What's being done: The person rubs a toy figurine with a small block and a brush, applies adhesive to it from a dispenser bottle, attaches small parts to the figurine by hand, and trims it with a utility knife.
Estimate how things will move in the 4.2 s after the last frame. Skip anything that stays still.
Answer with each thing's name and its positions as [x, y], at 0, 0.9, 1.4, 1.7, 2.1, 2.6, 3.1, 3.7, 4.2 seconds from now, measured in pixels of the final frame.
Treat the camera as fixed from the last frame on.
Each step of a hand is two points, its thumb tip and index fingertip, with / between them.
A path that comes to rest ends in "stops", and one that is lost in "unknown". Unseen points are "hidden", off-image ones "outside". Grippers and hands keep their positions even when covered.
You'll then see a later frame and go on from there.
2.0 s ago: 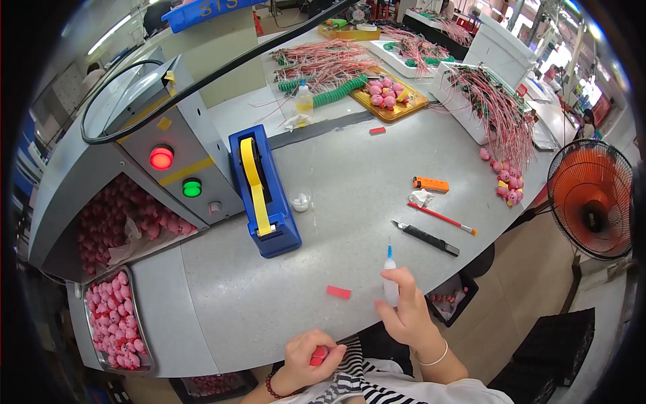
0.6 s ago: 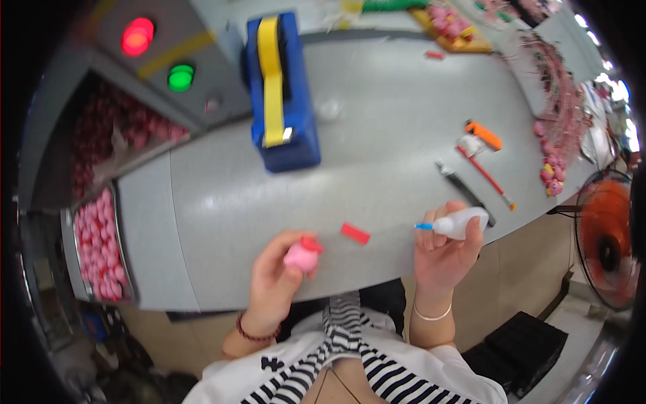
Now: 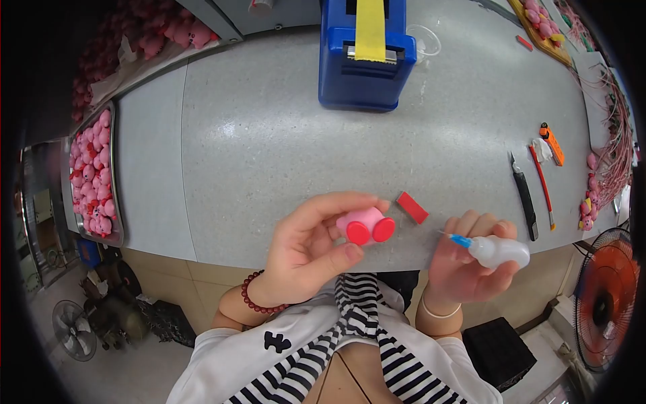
pink figurine with red feet: [365, 226] [372, 273] [371, 238] [370, 254] [370, 250] [364, 240] [360, 247] [340, 253] [347, 245]
clear adhesive bottle with blue tip: [495, 251] [492, 244] [492, 244] [491, 244] [491, 244] [491, 243] [490, 244] [489, 244] [505, 163]
left hand: [359, 251]/[368, 198] [388, 301]/[391, 258] [384, 290]/[385, 232] [380, 291]/[376, 218] [377, 290]/[374, 214] [372, 276]/[352, 193] [356, 264]/[352, 214] [342, 280]/[330, 232] [338, 252]/[371, 213]
right hand: [515, 273]/[497, 221] [512, 264]/[498, 211] [512, 264]/[496, 213] [512, 266]/[497, 215] [511, 264]/[495, 213] [510, 263]/[496, 213] [510, 263]/[496, 213] [504, 269]/[494, 212] [496, 171]/[539, 159]

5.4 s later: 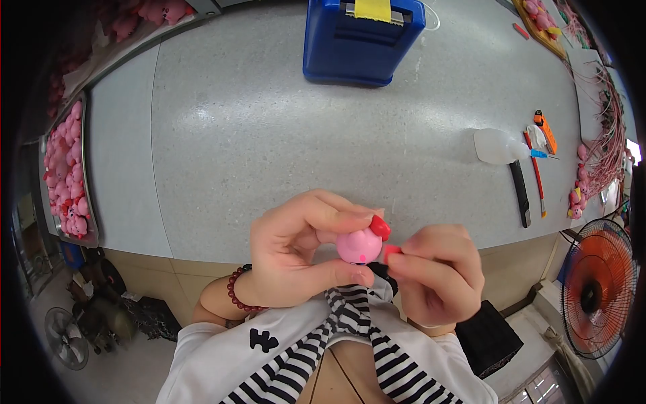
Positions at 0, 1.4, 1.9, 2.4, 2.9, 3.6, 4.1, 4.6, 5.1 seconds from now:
small red sanding block: [392, 255] [416, 260] [385, 249] [390, 247] [387, 242] [389, 245] [415, 251] [372, 241] [378, 245]
left hand: [365, 281]/[363, 228] [369, 280]/[365, 232] [373, 275]/[366, 235] [376, 269]/[371, 229] [375, 265]/[377, 228] [375, 264]/[377, 227] [371, 274]/[361, 218] [371, 274]/[359, 226] [377, 268]/[370, 228]
right hand: [384, 268]/[397, 255] [400, 266]/[412, 254] [386, 267]/[389, 249] [390, 268]/[394, 243] [388, 271]/[397, 239] [389, 272]/[394, 240] [398, 263]/[412, 247] [371, 267]/[382, 239] [381, 275]/[389, 243]

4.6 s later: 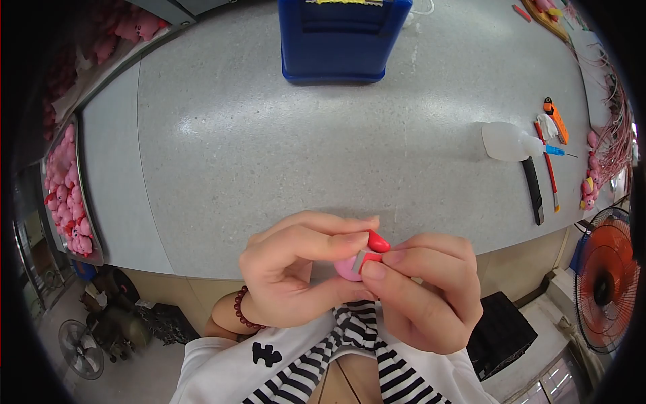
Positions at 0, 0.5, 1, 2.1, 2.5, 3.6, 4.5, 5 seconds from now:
pink figurine with red feet: [356, 261] [358, 262] [368, 263] [359, 261] [352, 262] [371, 262] [363, 257] [362, 256]
small red sanding block: [368, 262] [375, 265] [387, 266] [404, 270] [395, 274] [396, 269] [385, 274] [391, 273]
left hand: [370, 294]/[354, 245] [377, 287]/[366, 248] [379, 289]/[369, 246] [372, 294]/[353, 249] [364, 304]/[342, 247] [372, 303]/[365, 253] [366, 300]/[349, 242] [367, 310]/[346, 247]
right hand: [371, 285]/[378, 262] [382, 293]/[386, 266] [390, 294]/[395, 261] [396, 282]/[408, 271] [391, 285]/[403, 247] [387, 274]/[410, 266] [386, 276]/[402, 274] [394, 272]/[413, 268]

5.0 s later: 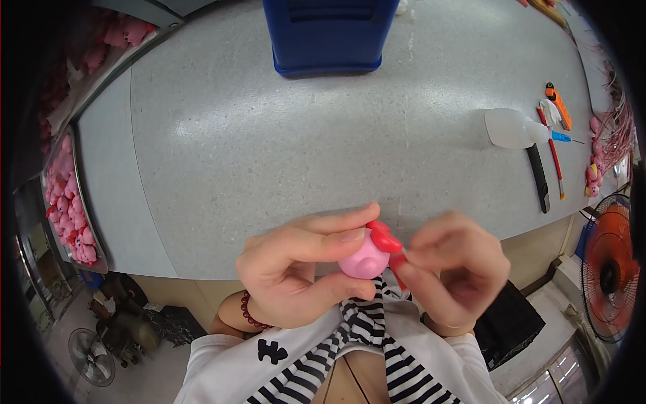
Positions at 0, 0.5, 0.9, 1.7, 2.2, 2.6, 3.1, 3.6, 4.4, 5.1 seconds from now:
pink figurine with red feet: [366, 254] [373, 254] [379, 259] [359, 253] stops
small red sanding block: [398, 269] [397, 272] [402, 261] [391, 278] [409, 253] [410, 279] [408, 259] [402, 263] [391, 252] [399, 269]
left hand: [373, 309]/[349, 245] [381, 289]/[365, 242] [382, 289]/[368, 242] [369, 301]/[344, 240] [365, 300]/[345, 243] unknown
right hand: [401, 268]/[420, 264] [394, 270]/[416, 268] [397, 267]/[419, 269] [392, 272]/[407, 263] [412, 256]/[426, 252] [406, 268]/[425, 263] [403, 260]/[424, 255] [397, 272]/[418, 271] [399, 260]/[419, 255] [397, 269]/[422, 268]

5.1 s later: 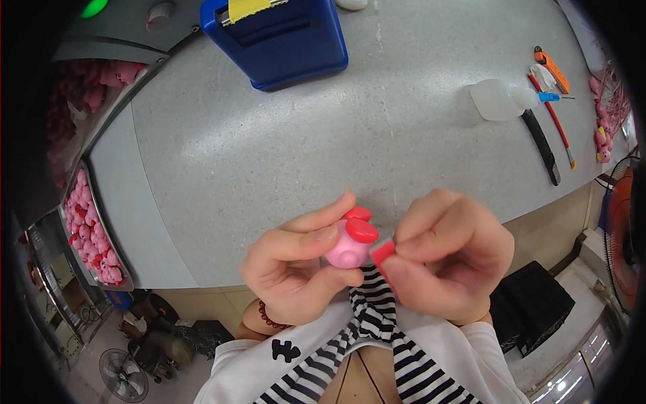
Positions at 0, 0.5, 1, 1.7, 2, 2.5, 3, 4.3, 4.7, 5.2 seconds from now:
pink figurine with red feet: [349, 242] [347, 239] [338, 242] [338, 242] [339, 240] [341, 239] [341, 240] [326, 250] stops
small red sanding block: [384, 258] [368, 251] [400, 266] [356, 261] [376, 237] [367, 258] [416, 158] [406, 166] stops
black utility knife: [541, 144] [541, 144] [541, 144] [541, 144] [541, 144] [541, 144] [541, 144] [357, 274] stops
left hand: [362, 290]/[325, 235] [358, 290]/[323, 236] [327, 290]/[315, 220] [334, 294]/[311, 231] [341, 286]/[310, 234] [347, 281]/[313, 235] [332, 287]/[306, 224] [342, 310]/[300, 249] [338, 313]/[296, 254] [339, 313]/[297, 254]
right hand: [384, 258]/[406, 254] [382, 256]/[402, 251] [394, 273]/[428, 261] [368, 268]/[398, 260] [373, 255]/[391, 251] [375, 252]/[395, 249] [423, 179]/[439, 176] [378, 279]/[378, 253] stops

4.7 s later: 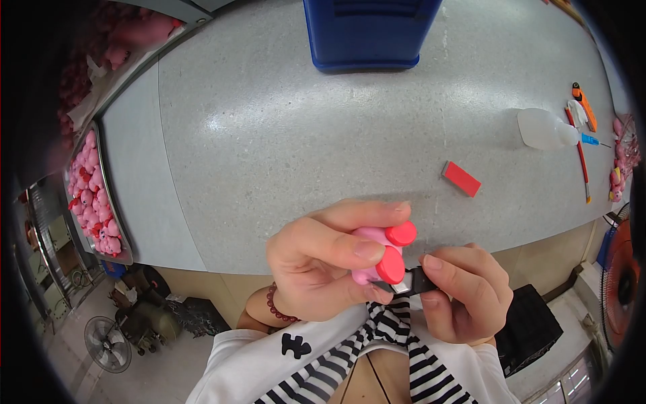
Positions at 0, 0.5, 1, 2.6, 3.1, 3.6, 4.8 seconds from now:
black utility knife: [415, 282] [415, 283] [415, 283] [414, 280] [416, 281] [426, 292] [414, 294]
left hand: [380, 320]/[351, 256] [380, 321]/[351, 256] [379, 322]/[352, 258] [391, 312]/[357, 257] [394, 309]/[359, 255] [384, 307]/[352, 239] [369, 337]/[355, 240]
right hand: [413, 289]/[428, 261] [415, 290]/[427, 264] [414, 291]/[426, 265] [415, 291]/[425, 263] [415, 291]/[424, 266] [422, 296]/[429, 268] [383, 316]/[418, 286]

